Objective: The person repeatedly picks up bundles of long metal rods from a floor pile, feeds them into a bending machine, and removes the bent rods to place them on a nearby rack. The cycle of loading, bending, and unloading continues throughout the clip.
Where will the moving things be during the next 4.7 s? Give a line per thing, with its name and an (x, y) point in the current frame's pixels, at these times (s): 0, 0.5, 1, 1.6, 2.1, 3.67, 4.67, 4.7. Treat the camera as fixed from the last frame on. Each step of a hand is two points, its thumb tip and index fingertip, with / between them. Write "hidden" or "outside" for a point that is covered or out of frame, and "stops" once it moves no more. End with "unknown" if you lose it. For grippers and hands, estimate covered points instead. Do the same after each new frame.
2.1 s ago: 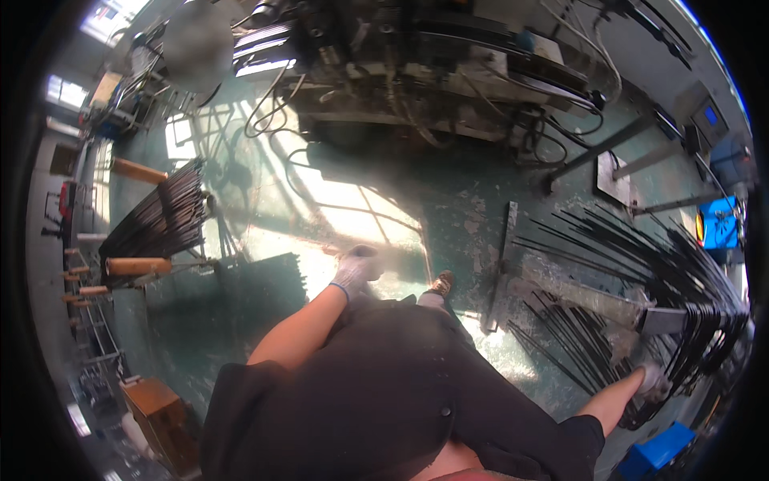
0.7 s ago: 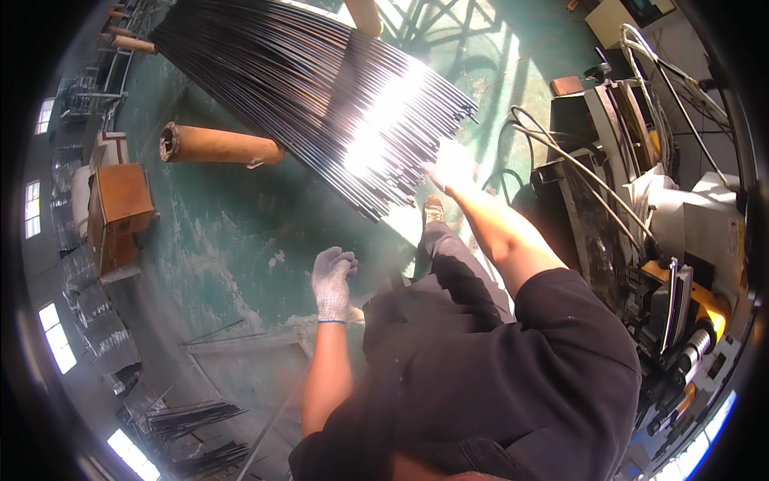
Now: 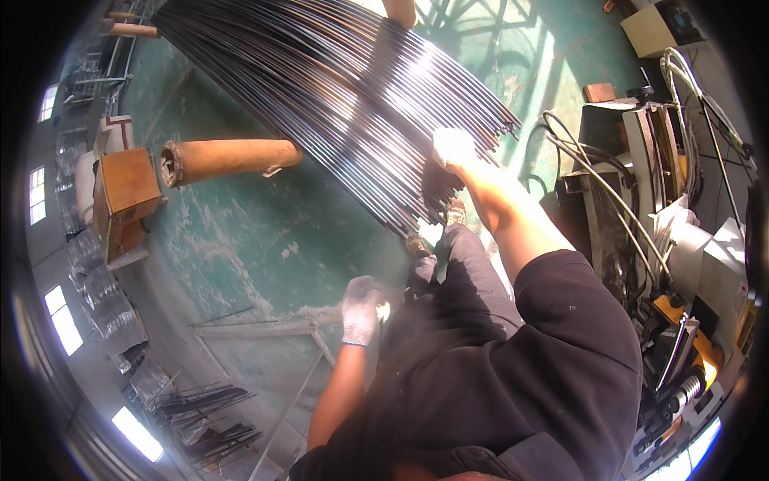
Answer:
bundle of long dark metal rods: hidden (356, 88) (388, 136) (481, 299) (589, 379) (658, 382) (656, 390) (655, 390)
left hand: (372, 294)/(369, 281) (395, 277)/(392, 261) (401, 198)/(403, 197) (431, 224)/(445, 214) (636, 315)/(642, 303) (694, 261)/(699, 249) (706, 238)/(704, 239) (705, 236)/(703, 237)
right hand: (439, 145)/(441, 146) (430, 143)/(435, 143) (512, 291)/(522, 283) (537, 380)/(538, 386) (576, 407)/(579, 401) (653, 384)/(652, 387) (650, 410)/(651, 398) (651, 409)/(652, 397)

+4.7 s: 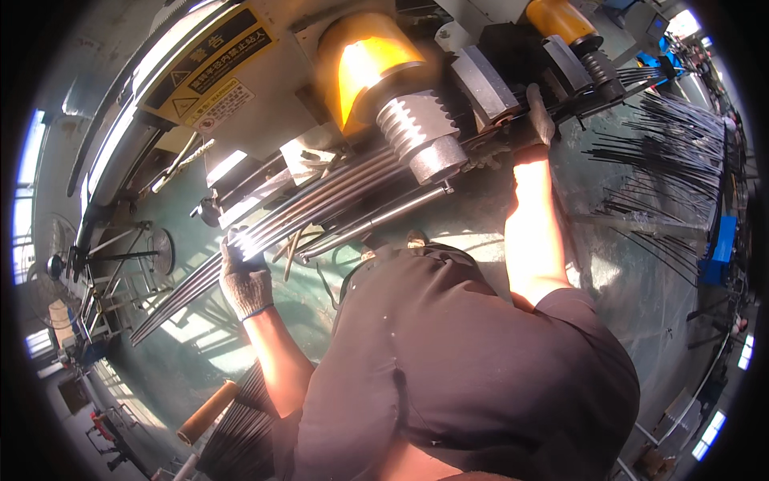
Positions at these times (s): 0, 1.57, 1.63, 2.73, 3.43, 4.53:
bundle of long dark metal rods: (471, 142) (152, 327) (149, 328) (142, 339) (363, 179) (312, 218)
left hand: (223, 247)/(229, 232) (143, 326)/(139, 323) (144, 324)/(140, 321) (142, 329)/(139, 323) (142, 321)/(147, 317) (132, 333)/(137, 319)
right hand: (532, 84)/(511, 90) (477, 256)/(474, 276) (482, 254)/(476, 272) (466, 255)/(464, 273) (447, 266)/(442, 280) (437, 265)/(440, 272)

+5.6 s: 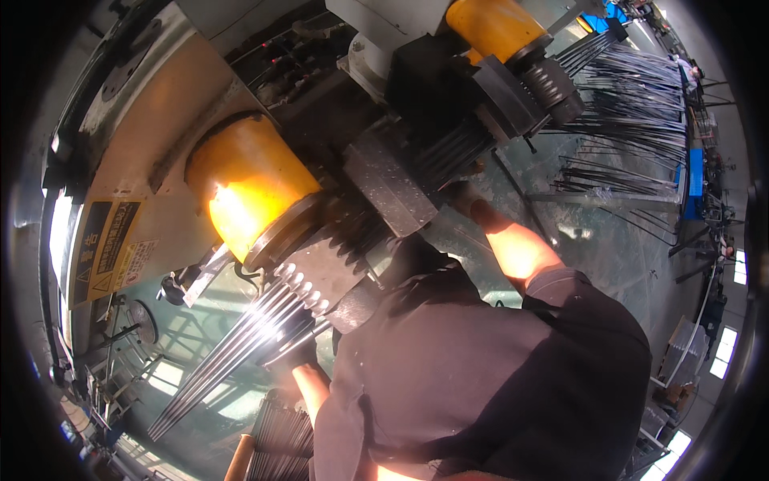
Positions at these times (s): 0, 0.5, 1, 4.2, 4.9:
bundle of long dark metal rods: (445, 156) (445, 156) (445, 156) (395, 131) (460, 171)
left hand: (305, 320)/(299, 313) (283, 316)/(276, 306) (198, 375)/(201, 352) unknown
right hand: (437, 190)/(439, 184) (471, 265)/(480, 272) (493, 194)/(495, 193) outside outside

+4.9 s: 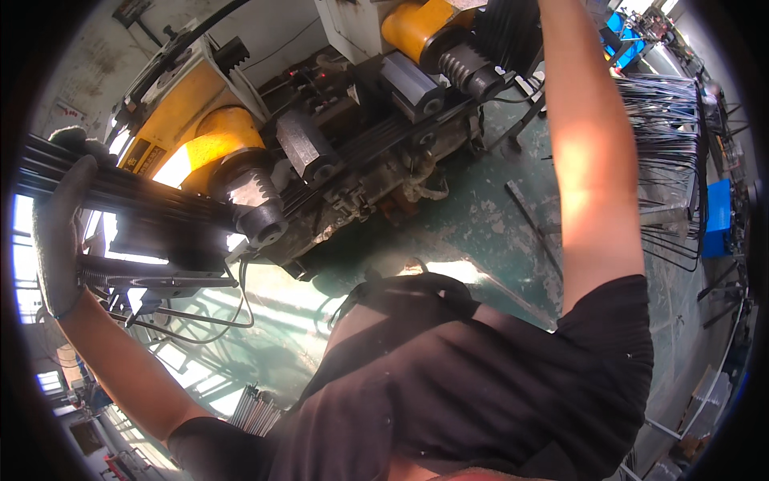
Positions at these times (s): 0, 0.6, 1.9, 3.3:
bundle of long dark metal rods: (367, 147) (363, 153) (666, 249) hidden
left hand: (88, 163)/(90, 138) (69, 202)/(74, 181) (416, 319)/(420, 317) (493, 378)/(482, 373)
right hand: outside (380, 141)/(366, 159) (671, 246)/(662, 253) (554, 291)/(554, 281)

